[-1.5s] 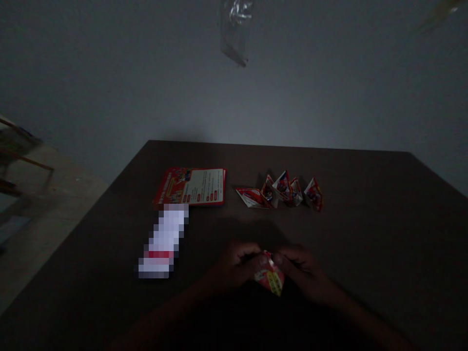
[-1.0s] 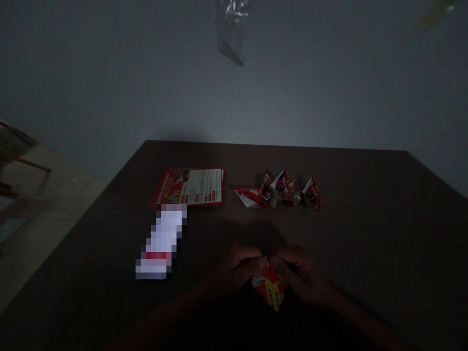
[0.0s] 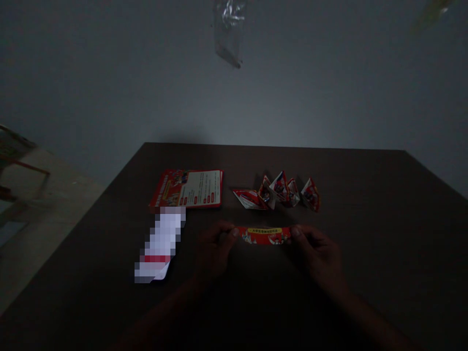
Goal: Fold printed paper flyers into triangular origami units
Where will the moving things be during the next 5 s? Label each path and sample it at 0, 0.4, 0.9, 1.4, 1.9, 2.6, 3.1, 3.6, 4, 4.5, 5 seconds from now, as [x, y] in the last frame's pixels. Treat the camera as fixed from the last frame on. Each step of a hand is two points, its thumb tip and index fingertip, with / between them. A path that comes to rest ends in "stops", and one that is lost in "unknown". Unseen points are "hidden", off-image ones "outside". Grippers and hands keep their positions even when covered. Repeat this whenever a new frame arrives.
red folded paper boat: [264, 236] [259, 242] [262, 247] [260, 254] [266, 264] [265, 266] [266, 270] [266, 260] [268, 259] [266, 253] [258, 252]
left hand: [234, 229]/[235, 233] [236, 239]/[237, 244] [246, 253]/[257, 247] [255, 259]/[257, 256] [266, 271]/[265, 264] [266, 271]/[267, 267] [263, 268]/[266, 272] [258, 248]/[257, 267] [260, 251]/[256, 270] [261, 259]/[263, 252] [255, 253]/[263, 255]
right hand: [293, 228]/[289, 236] [280, 239]/[279, 241] [280, 250]/[270, 248] [273, 261]/[262, 254] [271, 267]/[266, 268] [269, 269]/[264, 268] [271, 268]/[269, 278] [275, 253]/[274, 273] [275, 247]/[276, 270] [278, 241]/[278, 264] [267, 247]/[260, 247]

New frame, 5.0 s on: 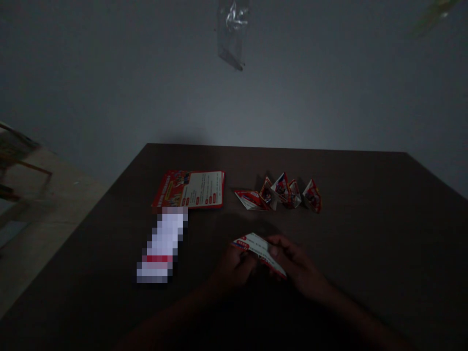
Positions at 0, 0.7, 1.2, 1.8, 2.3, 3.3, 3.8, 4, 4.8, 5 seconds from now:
red folded paper boat: [260, 253] [262, 256] [275, 253] [270, 250] [273, 259] [260, 241] [263, 224] [290, 197] [307, 192] [307, 192]
left hand: [257, 253]/[265, 256] [260, 258]/[260, 259] [267, 277]/[271, 266] [258, 255]/[267, 259] [268, 274]/[270, 267] [254, 245]/[258, 243] [250, 236]/[255, 235] [250, 238]/[254, 230] [253, 245]/[252, 233] [251, 243]/[251, 233]
right hand: [269, 248]/[261, 247] [269, 256]/[264, 257] [271, 246]/[266, 258] [272, 263]/[266, 247] [272, 264]/[271, 260] [280, 266]/[276, 253] [283, 254]/[280, 256] [303, 226]/[301, 225] [308, 208]/[310, 203] [302, 220]/[302, 215]

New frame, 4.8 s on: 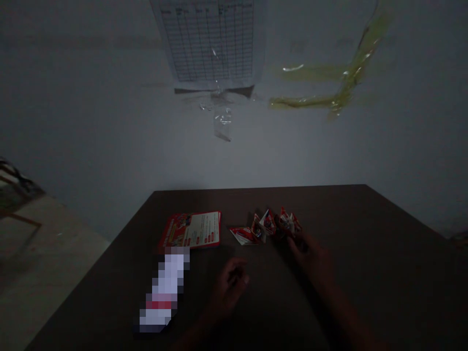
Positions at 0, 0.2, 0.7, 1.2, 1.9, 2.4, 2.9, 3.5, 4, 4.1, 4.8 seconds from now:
red printed paper flyer: [191, 229] [191, 229] [191, 229] [191, 229] [193, 230] [194, 231] [269, 290] [275, 279] [275, 271] stops
left hand: [248, 276]/[247, 266] [247, 275]/[247, 267] [224, 254]/[226, 246] [221, 246]/[218, 244] unknown
right hand: [290, 240]/[292, 234] [286, 250]/[287, 246] [260, 270]/[264, 279] [263, 270]/[267, 278] [265, 271]/[269, 279] [265, 271]/[268, 278] [290, 294]/[276, 261] [290, 295]/[280, 285] [285, 275]/[281, 274] [284, 274]/[281, 274] [283, 271]/[282, 270]

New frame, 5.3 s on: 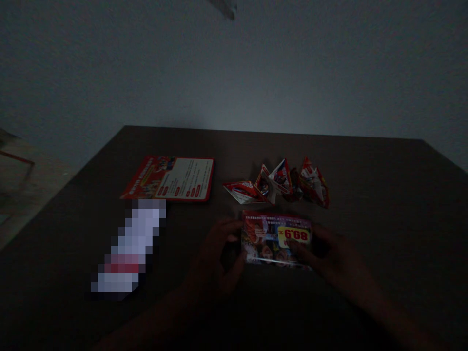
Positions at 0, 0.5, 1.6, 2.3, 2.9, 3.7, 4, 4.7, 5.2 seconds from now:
red printed paper flyer: [276, 240] [276, 240] [277, 244] [278, 244] [278, 243] [277, 244] [276, 244] [277, 245] [273, 257]
left hand: [239, 250]/[244, 228] [240, 254]/[248, 231] [241, 256]/[251, 237] [244, 261]/[257, 245] [258, 280]/[271, 248] [262, 284]/[268, 245] [261, 277]/[267, 248] [258, 274]/[267, 250] [263, 290]/[273, 263]
right hand: [294, 242]/[291, 235] [294, 241]/[293, 229] [295, 238]/[299, 210] [295, 238]/[299, 211] [295, 238]/[298, 213] [295, 239]/[296, 215] [295, 241]/[290, 235] [299, 244]/[292, 237] [297, 255]/[289, 246]

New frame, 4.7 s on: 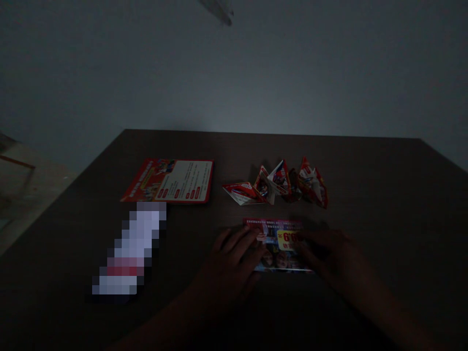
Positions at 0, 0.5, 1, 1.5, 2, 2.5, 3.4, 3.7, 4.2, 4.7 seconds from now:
red printed paper flyer: [276, 246] [273, 258] stops
left hand: [258, 275]/[267, 251] [264, 291]/[273, 264] [262, 294]/[277, 264] [266, 292]/[278, 262] [269, 291]/[278, 262] [268, 294]/[279, 263] [268, 295]/[280, 264] [269, 295]/[277, 266] stops
right hand: [298, 244]/[292, 238] [297, 255]/[289, 246] [296, 254]/[288, 246] [299, 254]/[292, 246] [296, 255]/[288, 243] [288, 257]/[276, 235] [283, 263]/[270, 234] [281, 263]/[270, 234] [281, 263]/[269, 230] [281, 266]/[271, 237]

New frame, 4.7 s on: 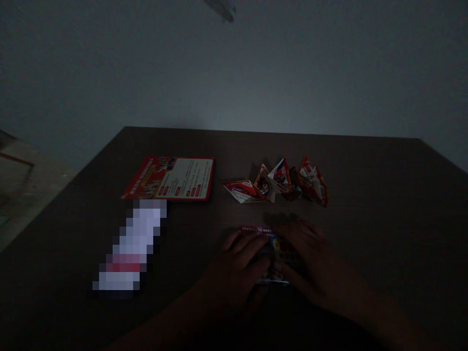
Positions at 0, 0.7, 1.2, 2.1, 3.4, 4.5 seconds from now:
left hand: [268, 290]/[276, 263] [268, 291]/[276, 264] [267, 290]/[276, 264] [271, 293]/[278, 260] [274, 294]/[277, 264] [265, 325]/[271, 308]
right hand: [281, 262]/[271, 234] [281, 265]/[270, 235] [281, 264]/[270, 235] [336, 228]/[334, 204] [283, 253]/[272, 235] [281, 259]/[271, 233]

